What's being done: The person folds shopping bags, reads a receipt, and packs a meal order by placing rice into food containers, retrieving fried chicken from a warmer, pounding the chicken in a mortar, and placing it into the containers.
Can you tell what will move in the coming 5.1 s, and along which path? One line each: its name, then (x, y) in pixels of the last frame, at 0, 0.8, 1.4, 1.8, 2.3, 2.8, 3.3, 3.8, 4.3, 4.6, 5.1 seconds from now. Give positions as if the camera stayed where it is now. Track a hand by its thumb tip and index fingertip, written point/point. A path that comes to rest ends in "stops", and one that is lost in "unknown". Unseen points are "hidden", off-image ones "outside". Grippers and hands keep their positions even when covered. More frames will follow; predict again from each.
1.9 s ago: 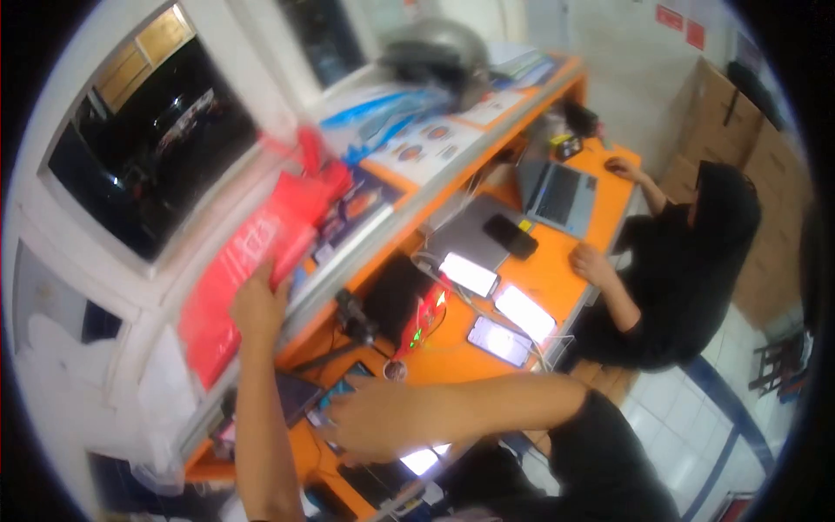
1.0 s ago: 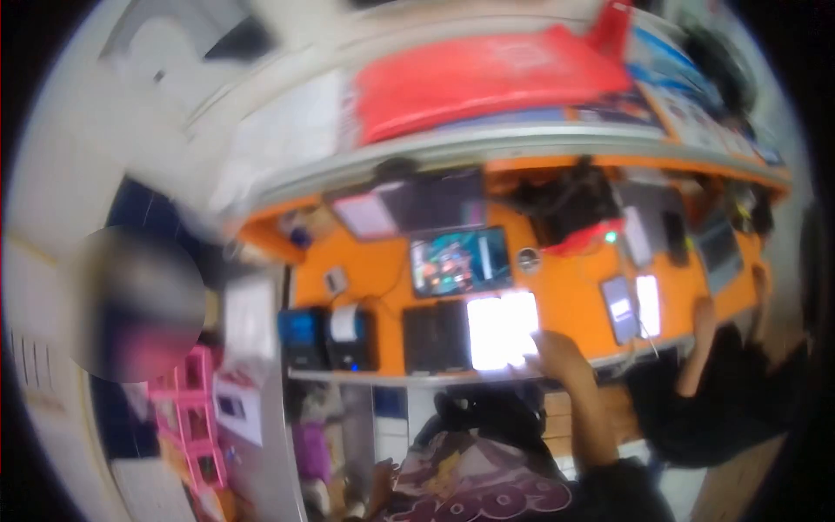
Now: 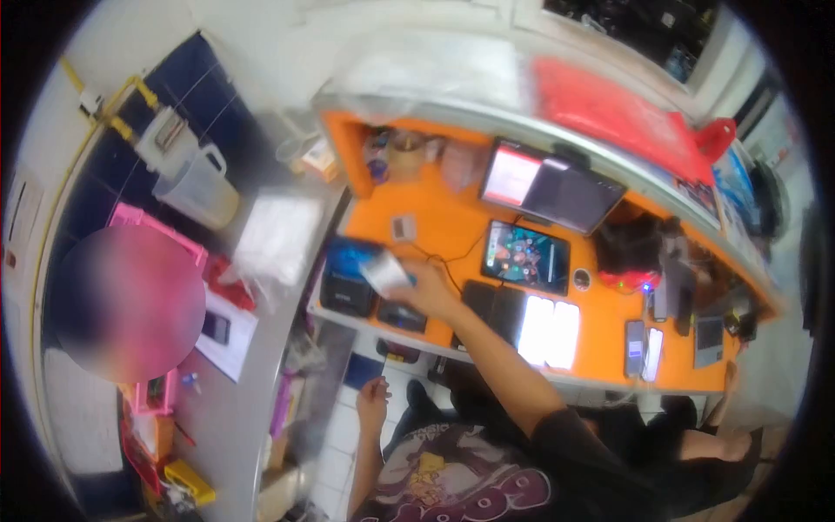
white printed receipt: (385, 271) (474, 371) (356, 445) (373, 414) (362, 434) (371, 410) (420, 360) (426, 356) (427, 361) (437, 356) (455, 361)
left hand: (382, 382)/(384, 380) (470, 376)/(457, 379) (361, 438)/(357, 440) (371, 415)/(367, 418) (364, 430)/(358, 435) (370, 412)/(370, 413) (408, 367)/(416, 361) (417, 362)/(423, 355) (417, 365)/(421, 356) (428, 358)/(431, 349) (445, 364)/(450, 356)
right hand: (389, 295)/(392, 281) (492, 375)/(489, 371) (501, 393)/(502, 381) (494, 399)/(496, 386) (492, 359)/(504, 335) (483, 353)/(504, 325) (528, 325)/(543, 304) (526, 343)/(548, 323) (606, 347)/(625, 346) (627, 353)/(642, 357) (622, 345)/(636, 343)

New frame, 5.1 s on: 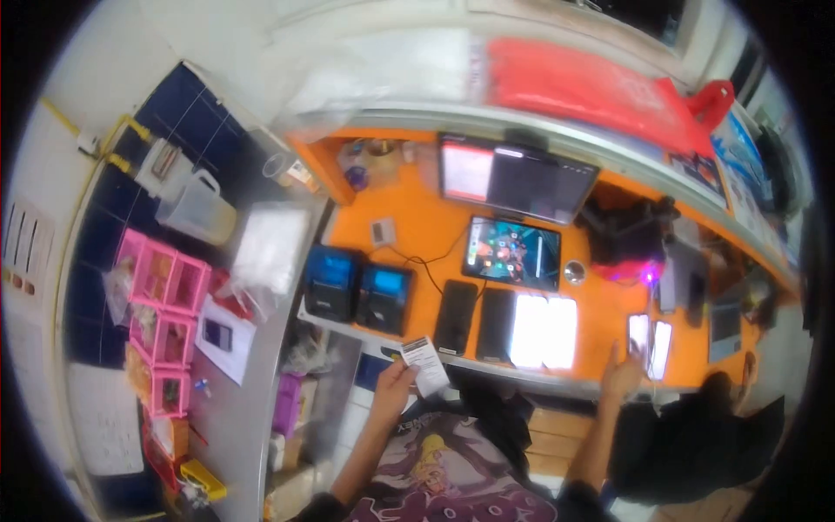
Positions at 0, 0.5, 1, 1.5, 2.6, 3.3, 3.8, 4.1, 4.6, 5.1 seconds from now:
white printed receipt: (424, 365) (453, 385) (472, 372) (479, 376) (481, 376) (484, 376) (481, 371) (479, 368) (470, 373) (464, 434)
left hand: (413, 368)/(420, 360) (445, 397)/(454, 381) (460, 429)/(468, 413) (463, 434)/(472, 419) (467, 437)/(475, 425) (470, 435)/(477, 423) (465, 435)/(476, 413) (467, 432)/(478, 411) (456, 435)/(468, 414) (433, 478)/(448, 468)
right hand: (617, 344)/(635, 342) (459, 360)/(438, 355) (501, 331)/(479, 311) (507, 325)/(485, 298) (514, 324)/(490, 298) (516, 322)/(492, 294) (513, 318)/(488, 292) (511, 314)/(486, 288) (503, 320)/(482, 291) (505, 391)/(499, 356)

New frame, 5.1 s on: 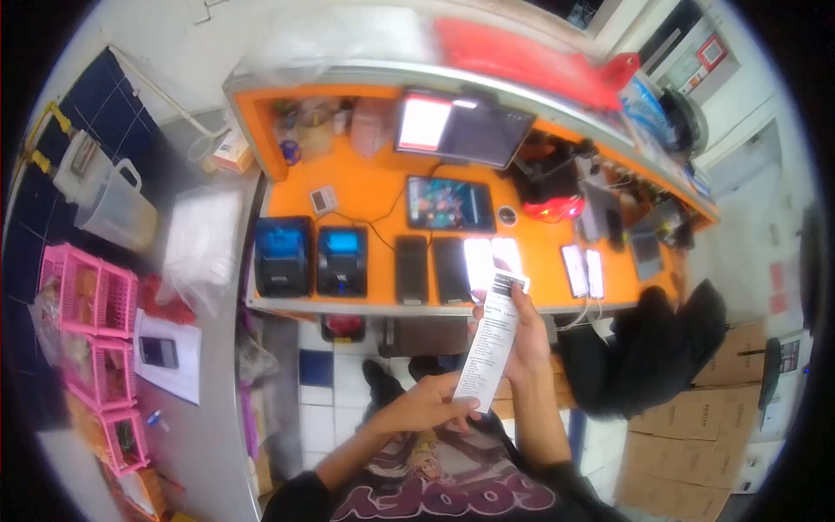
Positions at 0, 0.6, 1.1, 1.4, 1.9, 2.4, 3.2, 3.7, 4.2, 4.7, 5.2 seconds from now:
white printed receipt: (492, 342) (517, 443) (526, 518) outside outside hidden hidden hidden hidden hidden hidden
left hand: (476, 402)/(481, 390) (505, 479)/(508, 472) outside outside outside unknown
right hand: (521, 282)/(500, 260) (541, 411)/(516, 380) (536, 508)/(513, 492) outside unknown

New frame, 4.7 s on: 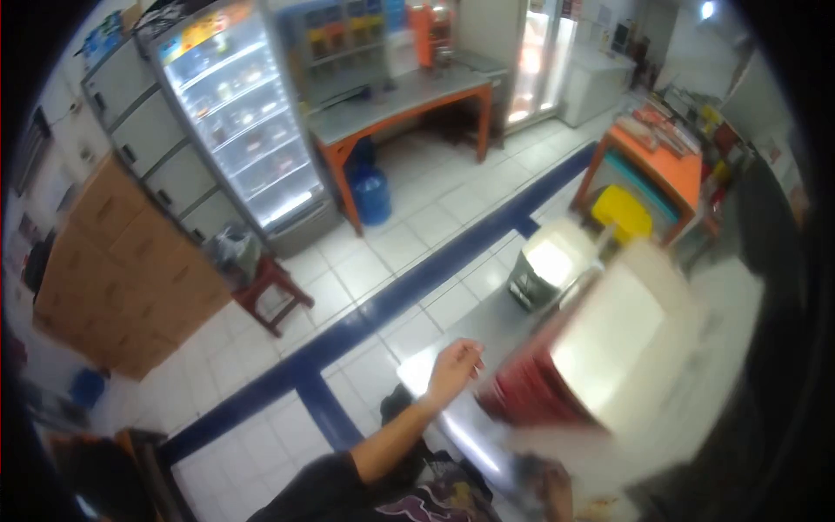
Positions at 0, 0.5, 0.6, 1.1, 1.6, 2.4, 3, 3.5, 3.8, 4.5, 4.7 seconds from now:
red and white paper meal box: (558, 254) (558, 254) (563, 250) (564, 253) (564, 219) (451, 298) outside hidden hidden hidden hidden
left hand: (477, 348)/(482, 350) (574, 211)/(564, 218) (605, 225)/(586, 209) (564, 212)/(572, 213) (582, 194)/(595, 195) (435, 454)/(495, 432) unknown
right hand: (542, 471)/(541, 468) (483, 455)/(475, 457) (484, 450)/(476, 453) (460, 286)/(489, 279) (553, 249)/(573, 255) outside unknown

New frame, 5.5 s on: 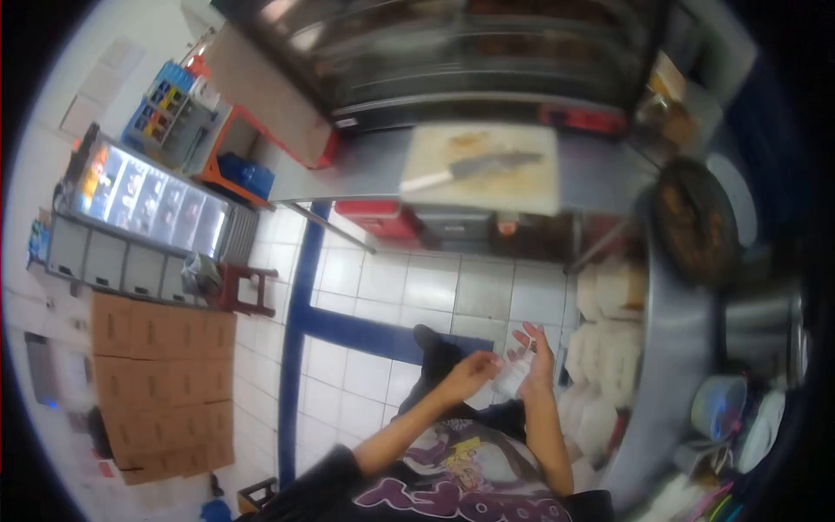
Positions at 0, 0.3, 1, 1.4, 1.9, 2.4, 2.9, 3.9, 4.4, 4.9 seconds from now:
white printed receipt: (510, 375) (396, 282) (254, 218) (264, 179) (257, 190) (323, 270) (328, 262) (338, 253) (365, 267) hidden
red cooler box with lid: (380, 219) (380, 219) (380, 219) (380, 199) (344, 205) (362, 212) (333, 206) (333, 206) (333, 206) (361, 215)
wrapped white rice ball: hidden hidden hidden hidden hidden hidden hidden (345, 262) (366, 287) hidden
left hand: (499, 364)/(497, 363) (389, 276)/(389, 290) (256, 223)/(260, 223) (267, 184)/(267, 184) (260, 195)/(257, 195) (326, 276)/(324, 278) (331, 269)/(330, 264) (333, 260)/(346, 253) (358, 272)/(371, 270) unknown
right hand: (545, 326)/(524, 325) (415, 239)/(407, 247) (392, 205)/(400, 211) (395, 187)/(405, 176) (374, 155)/(380, 152) (376, 197)/(377, 189) (364, 187)/(364, 180) (364, 203)/(358, 191) (327, 237)/(320, 232) unknown

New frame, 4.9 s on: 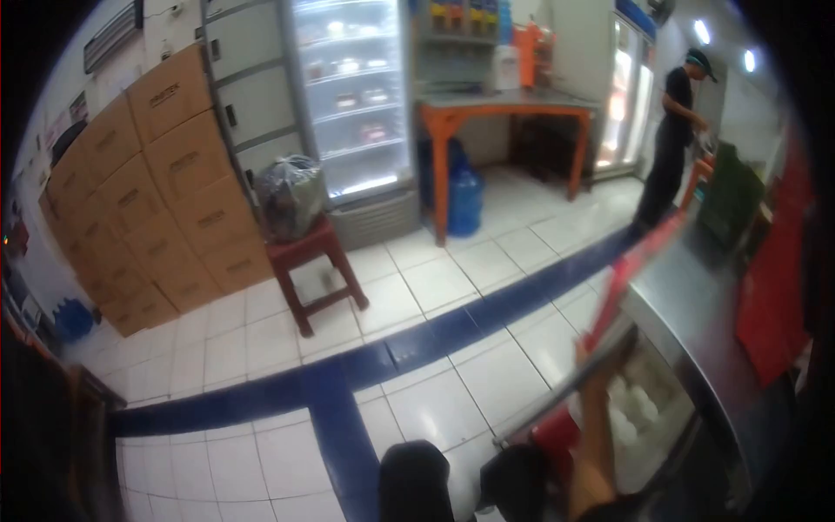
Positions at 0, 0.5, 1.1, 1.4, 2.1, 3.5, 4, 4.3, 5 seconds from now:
red cooler box with lid: (605, 439) (599, 458) stops

